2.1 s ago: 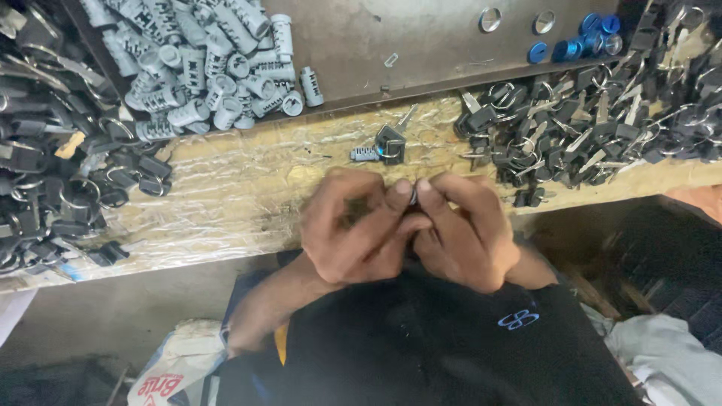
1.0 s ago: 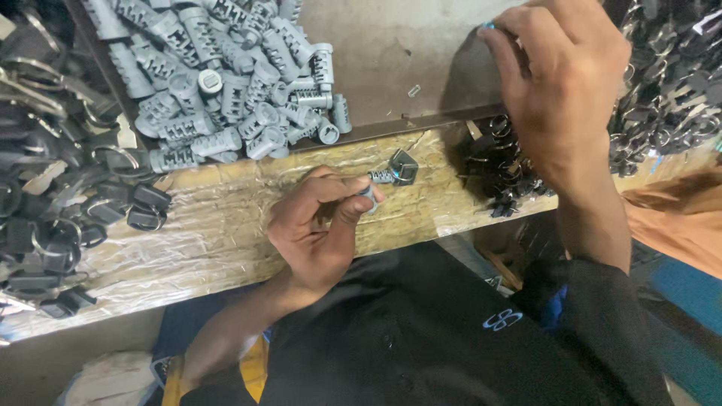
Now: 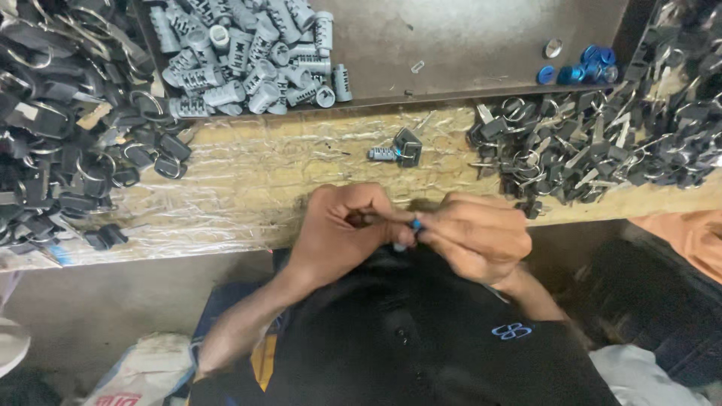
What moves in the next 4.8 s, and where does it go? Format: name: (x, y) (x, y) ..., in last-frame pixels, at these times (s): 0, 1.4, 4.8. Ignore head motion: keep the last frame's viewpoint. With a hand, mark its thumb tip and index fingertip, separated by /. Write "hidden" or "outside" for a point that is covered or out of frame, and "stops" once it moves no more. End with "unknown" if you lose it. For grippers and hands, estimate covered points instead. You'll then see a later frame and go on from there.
grey lock cylinder with black keys inserted: (398, 150) (416, 168) hidden
grey lock cylinder: (403, 237) (339, 172) hidden
blue cap: (416, 224) (350, 171) hidden
left hand: (409, 221)/(406, 218) (358, 176)/(353, 161) (402, 164)/(400, 158)
right hand: (417, 235)/(422, 223) (407, 172)/(431, 152) outside

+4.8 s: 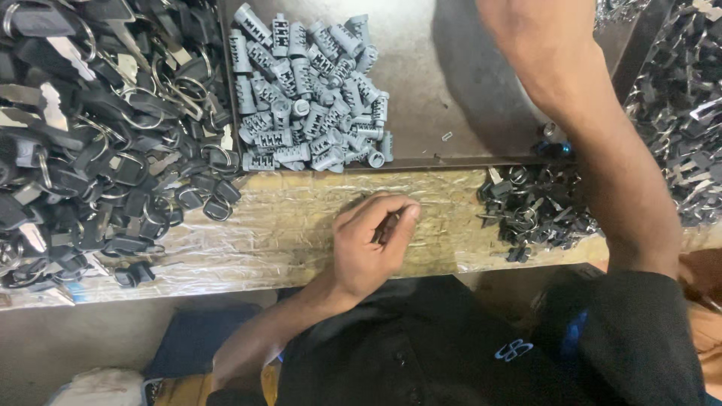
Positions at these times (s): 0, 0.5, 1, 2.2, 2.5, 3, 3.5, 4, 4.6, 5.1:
tiny metal shutter piece: hidden (439, 235) (437, 233) (390, 202) (404, 222) (406, 216) (413, 221) (417, 232) (382, 219) hidden
left hand: (414, 210)/(412, 205) (418, 228)/(423, 228) (429, 231)/(427, 232) (377, 201)/(387, 202) (391, 215)/(402, 215) (393, 212)/(405, 208) (400, 216)/(412, 213) (400, 225)/(410, 221) (378, 223)/(383, 224) (375, 212)/(384, 221)
right hand: (508, 4)/(503, 4) (454, 238)/(453, 232) (441, 237)/(442, 231) (409, 216)/(419, 216) (410, 225)/(423, 230) (413, 217)/(422, 223) (411, 221)/(423, 224) (414, 231)/(424, 236) (409, 201)/(410, 191) (459, 139)/(467, 122)

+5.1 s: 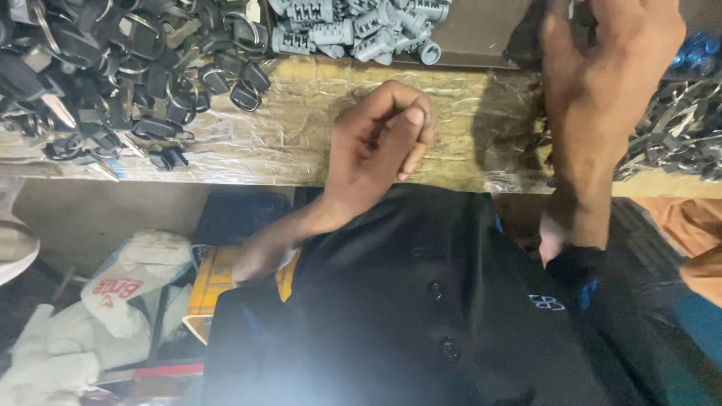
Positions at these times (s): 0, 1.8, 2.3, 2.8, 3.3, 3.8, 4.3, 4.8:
grey lock cylinder: hidden (445, 152) (452, 137) (453, 137) (473, 132) (454, 132) (437, 132) (446, 127)
blue cap: hidden hidden hidden hidden (567, 47) (503, 93) (447, 133) (459, 127)
left hand: (420, 113)/(429, 124) (440, 148)/(436, 139) (450, 139)/(443, 131) (456, 141)/(447, 130) (465, 138)/(463, 124) (449, 191)/(456, 172) (442, 139)/(443, 123) (455, 133)/(451, 115)
right hand: (546, 22)/outside (664, 96)/(695, 66) (605, 63)/(621, 32) unknown

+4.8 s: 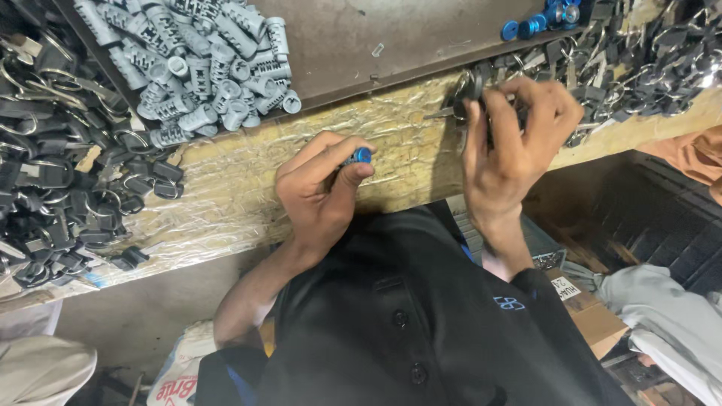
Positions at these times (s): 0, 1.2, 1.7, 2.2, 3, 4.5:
grey lock cylinder: (352, 158) (350, 181) (401, 153) (375, 140) stops
blue cap: (363, 155) (358, 179) (409, 153) (389, 141) stops
black-headed keys on a ring: (475, 92) (382, 173) (424, 141) (402, 137) stops
left hand: (372, 159)/(368, 144) (370, 184)/(370, 168) (404, 164)/(407, 138) (273, 190)/(268, 189) (268, 178)/(262, 182) (322, 159)/(331, 164)
right hand: (475, 103)/(489, 91) (391, 182)/(394, 172) (526, 42)/(516, 36) unknown

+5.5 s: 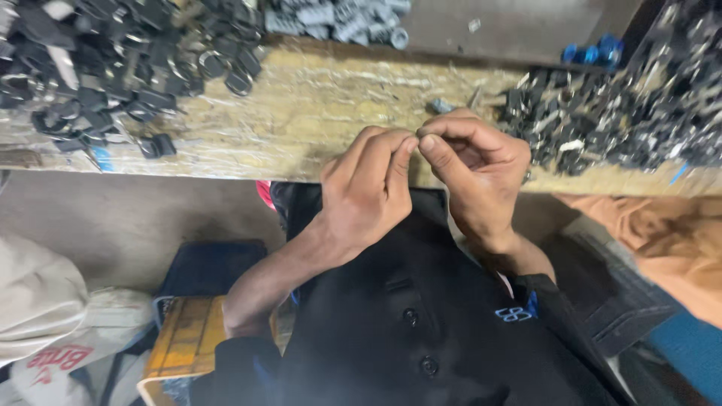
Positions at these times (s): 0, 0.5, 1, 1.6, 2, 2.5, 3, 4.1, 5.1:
grey lock cylinder: hidden hidden hidden hidden hidden hidden hidden (441, 173) (418, 168)
tiny metal shutter piece: (416, 136) hidden hidden (439, 152) (428, 138) (401, 123) (403, 119) hidden hidden
left hand: (412, 140)/(408, 138) (396, 108)/(393, 108) (388, 104)/(393, 108) (425, 151)/(434, 145) (421, 140)/(427, 136) (395, 124)/(400, 129) (396, 120)/(408, 131) (431, 162)/(420, 175) (418, 156)/(413, 148)

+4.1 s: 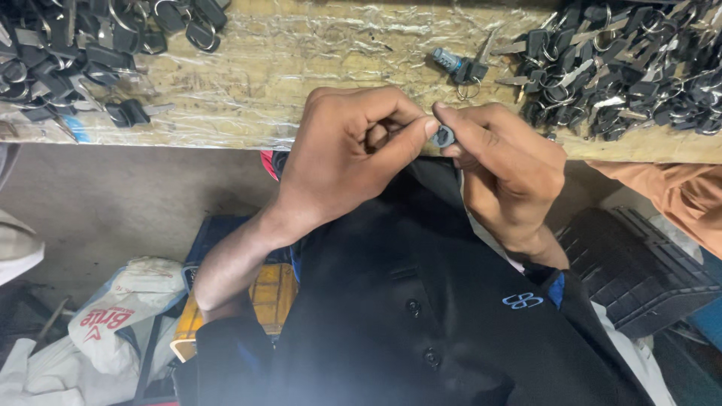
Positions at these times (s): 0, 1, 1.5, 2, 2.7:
grey lock cylinder: (443, 136) (416, 132) (365, 66) (394, 91) (421, 179)
left hand: (429, 123)/(417, 140) (416, 117)/(410, 108) (370, 69)/(361, 61) (395, 88)/(392, 85) (435, 164)/(437, 155)
right hand: (462, 142)/(443, 111) (466, 110)/(467, 97) unknown

